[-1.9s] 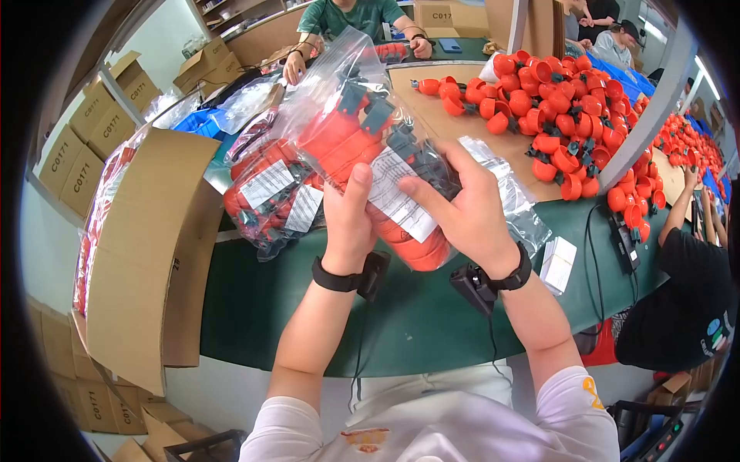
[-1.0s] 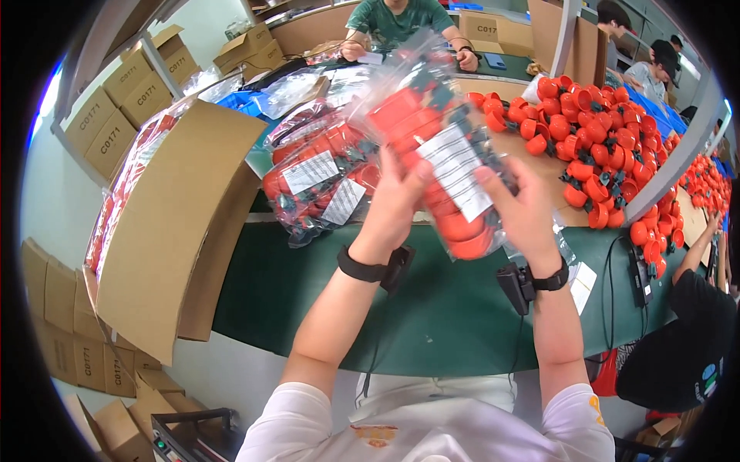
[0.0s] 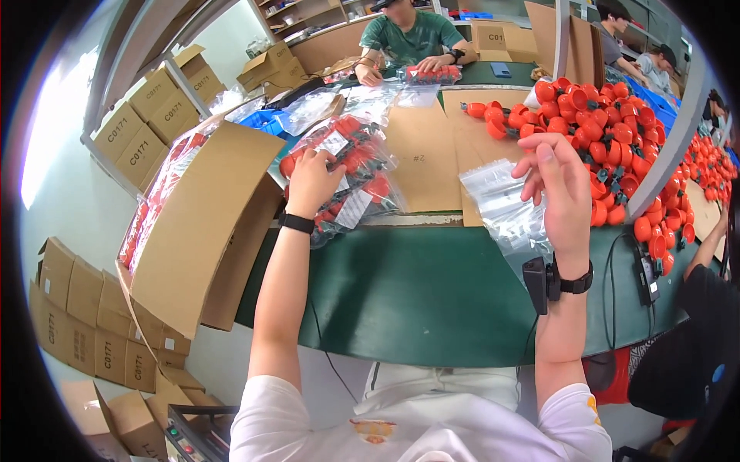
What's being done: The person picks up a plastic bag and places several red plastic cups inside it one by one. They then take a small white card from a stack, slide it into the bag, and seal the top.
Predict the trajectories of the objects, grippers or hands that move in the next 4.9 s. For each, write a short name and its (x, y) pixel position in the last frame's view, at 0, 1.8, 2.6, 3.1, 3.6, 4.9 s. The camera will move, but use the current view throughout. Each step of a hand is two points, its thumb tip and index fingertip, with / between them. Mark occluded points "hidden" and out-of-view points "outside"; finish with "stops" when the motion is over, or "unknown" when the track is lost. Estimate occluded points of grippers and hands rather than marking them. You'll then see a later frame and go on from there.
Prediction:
clear zip bag: (503, 208) (471, 197) (437, 179) (463, 266) (452, 245) (430, 211)
left hand: (339, 164)/(329, 153) (453, 182)/(453, 172) (373, 160)/(376, 148) (446, 213)/(444, 157) (451, 213)/(458, 211) (439, 215)/(444, 215)
right hand: (542, 144)/(523, 144) (647, 223)/(625, 261) (488, 181)/(482, 163) (505, 198)/(508, 195) (489, 193)/(488, 202) (444, 216)/(462, 219)

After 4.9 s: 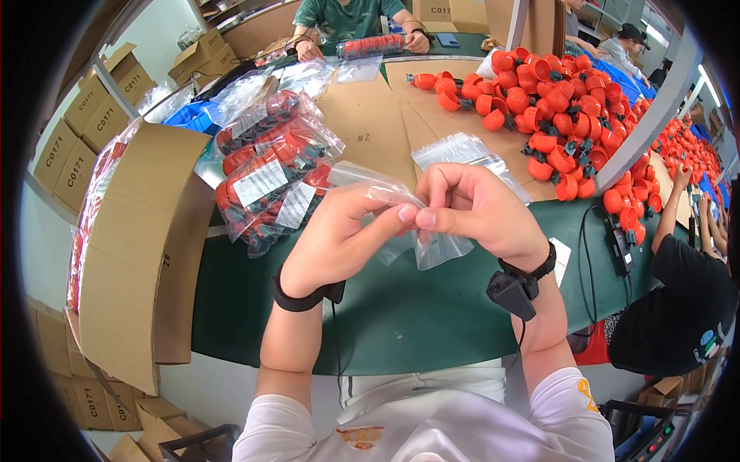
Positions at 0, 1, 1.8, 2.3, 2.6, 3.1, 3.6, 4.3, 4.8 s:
clear zip bag: (405, 214) (404, 211) (396, 188) (409, 194) (414, 202) (450, 248) (387, 264) (387, 248) (361, 230)
red cup with dark clip: hidden hidden hidden hidden hidden (492, 121) (492, 121) (516, 155) (413, 222)
left hand: (410, 211)/(414, 210) (412, 217)/(415, 242) (395, 199)/(383, 209) (364, 201)/(350, 205) (365, 198)/(351, 208) (398, 253)/(407, 171) (364, 183)/(372, 184) (367, 176)/(375, 185) (332, 166)/(346, 175)
right hand: (420, 215)/(439, 215) (423, 220)/(429, 248) (437, 196)/(452, 205) (471, 182)/(481, 171) (484, 173)/(484, 158) (477, 188)/(469, 185) (506, 129)/(504, 130) (510, 164)/(512, 153) (460, 189)/(448, 169)

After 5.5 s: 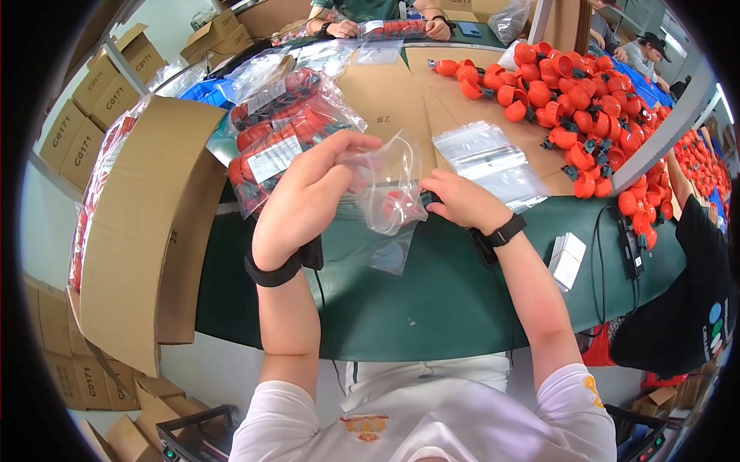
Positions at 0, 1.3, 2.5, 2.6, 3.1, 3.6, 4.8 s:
clear zip bag: (385, 206) (452, 265) (446, 236) (447, 236) (455, 251) (457, 240) (485, 238)
red cup with dark clip: (401, 208) (504, 216) (479, 188) (481, 188) (484, 209) (492, 198) (482, 222)
left hand: (348, 170)/(376, 146) (458, 255)/(463, 199) (456, 209)/(427, 135) (458, 212)/(427, 136) (473, 254)/(454, 142) (479, 236)/(446, 128) (481, 259)/(479, 195)
right hand: (435, 209)/(423, 191) (506, 192)/(500, 180) (480, 224)/(485, 203) (483, 216)/(487, 201) (513, 160)/(501, 146) (497, 193)/(497, 186) (494, 286)/(475, 250)

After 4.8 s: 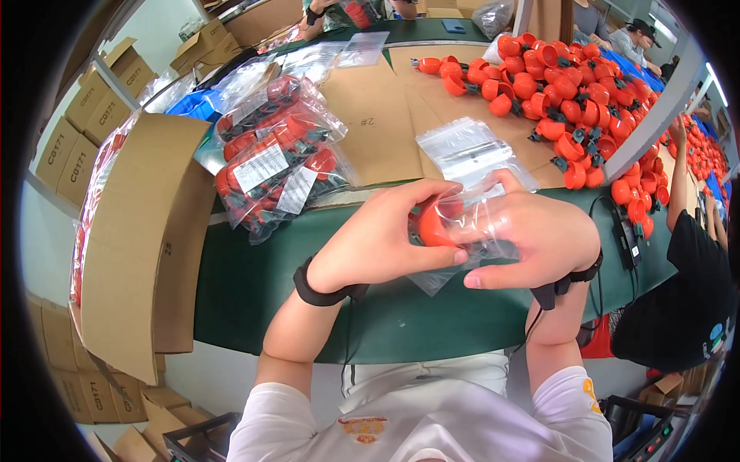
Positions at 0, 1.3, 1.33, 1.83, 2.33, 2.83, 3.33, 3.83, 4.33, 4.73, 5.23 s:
clear zip bag: (462, 237) (406, 185) (405, 184) (382, 172) (385, 189) (425, 212) (431, 210) (438, 234) (433, 229) (440, 242) (437, 241)
red cup with dark clip: (441, 223) (379, 178) (378, 177) (358, 167) (367, 182) (400, 199) (409, 196) (423, 212) (417, 205) (421, 215) (430, 213)
red cup with dark clip: hidden (456, 195) (454, 198) (419, 228) (479, 160) (420, 182) (426, 178) (433, 198) (428, 185) (432, 195) (437, 198)
left hand: (460, 258)/(457, 193) (399, 206)/(382, 147) (398, 204)/(382, 145) (379, 189)/(359, 133) (386, 207)/(374, 148) (419, 231)/(411, 167) (425, 213)/(420, 169) (445, 235)/(434, 182) (447, 206)/(430, 165) (442, 207)/(436, 173) (459, 224)/(443, 178)
right hand: (474, 286)/(453, 249) (467, 184)/(453, 177) (463, 183)/(452, 176) (448, 233)/(450, 216) (531, 162)/(528, 148) (488, 179)/(484, 173) (486, 172)/(489, 170) (462, 224)/(449, 206) (460, 164)/(470, 163) (482, 163)/(500, 174) (464, 230)/(442, 199)

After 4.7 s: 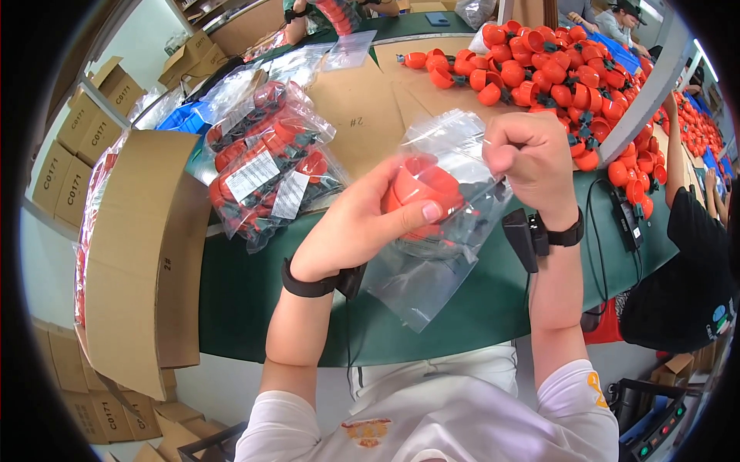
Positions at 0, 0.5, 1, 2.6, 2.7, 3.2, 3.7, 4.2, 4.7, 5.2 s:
clear zip bag: (437, 237) (435, 236) (429, 246) (413, 229) (413, 229) (400, 222) (389, 220) (391, 227) (400, 229) (409, 233)
red cup with dark clip: (416, 210) (425, 208) (428, 212) (400, 198) (400, 198) (385, 191) (380, 183) (387, 194) (394, 200) (405, 208)
red cup with dark clip: (425, 189) (431, 193) (434, 198) (406, 183) (406, 182) (390, 175) (383, 168) (389, 181) (395, 188) (409, 189)
red cup with dark clip: (554, 145) (554, 145) (554, 145) (555, 145) (553, 146) (484, 168) (469, 165) (466, 150) (453, 168) (416, 171)
left hand: (436, 201)/(429, 167) (456, 217)/(436, 171) (462, 226)/(433, 158) (435, 199)/(393, 129) (435, 197)/(393, 127) (419, 187)/(373, 123) (414, 184)/(365, 117) (417, 207)/(380, 130) (430, 224)/(403, 144) (435, 200)/(408, 147)
right hand: (473, 154)/(494, 164) (460, 223)/(437, 193) (460, 210)/(439, 207) (555, 133)/(555, 138) (557, 146)/(561, 149) (483, 160)/(490, 168) (491, 181)/(496, 161) (517, 163)/(515, 139) (498, 177)/(495, 156) (472, 181)/(467, 158)

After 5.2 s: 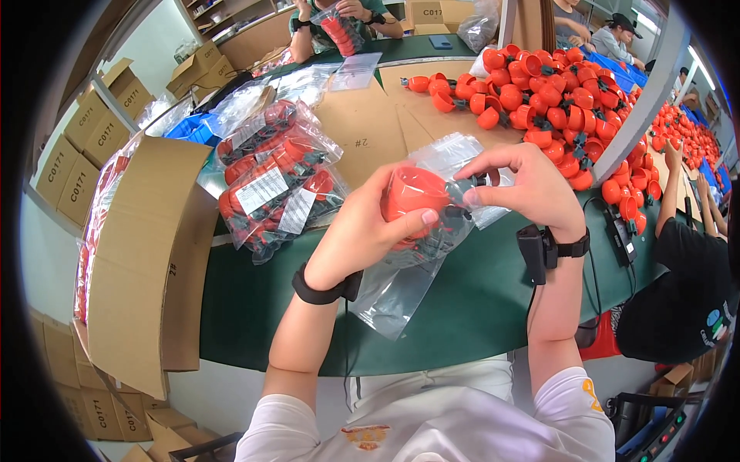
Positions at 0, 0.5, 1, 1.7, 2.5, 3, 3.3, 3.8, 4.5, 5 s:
clear zip bag: (410, 248) (415, 250) (416, 247) (416, 244) (406, 217) (396, 199) (393, 197) (399, 191) (409, 207) (428, 229)
red cup with dark clip: (407, 225) (411, 227) (413, 227) (413, 227) (394, 206) (374, 195) (370, 193) (375, 194) (395, 205) hidden
red cup with dark clip: (410, 208) (415, 209) (417, 208) (417, 209) (395, 189) (369, 176) (365, 175) (372, 178) (393, 187) (421, 219)
red cup with dark clip: (417, 192) (421, 192) (421, 192) (421, 192) (396, 171) (364, 158) (361, 158) (370, 160) (391, 171) (427, 205)
left hand: (435, 218)/(411, 169) (434, 211)/(416, 168) (433, 204)/(415, 156) (438, 205)/(413, 154) (416, 179)/(386, 134) (381, 158)/(346, 126) (401, 169)/(354, 130) (405, 175)/(358, 137) (431, 199)/(370, 129) (458, 245)/(416, 143)
right hand: (469, 201)/(465, 180) (470, 205)/(465, 187) (442, 210)/(444, 195) (441, 174)/(442, 171) (500, 111)/(495, 102) (408, 193)/(413, 158) (410, 178)/(413, 152) (424, 185)/(433, 166) (458, 145)/(463, 123) (437, 218)/(449, 224)

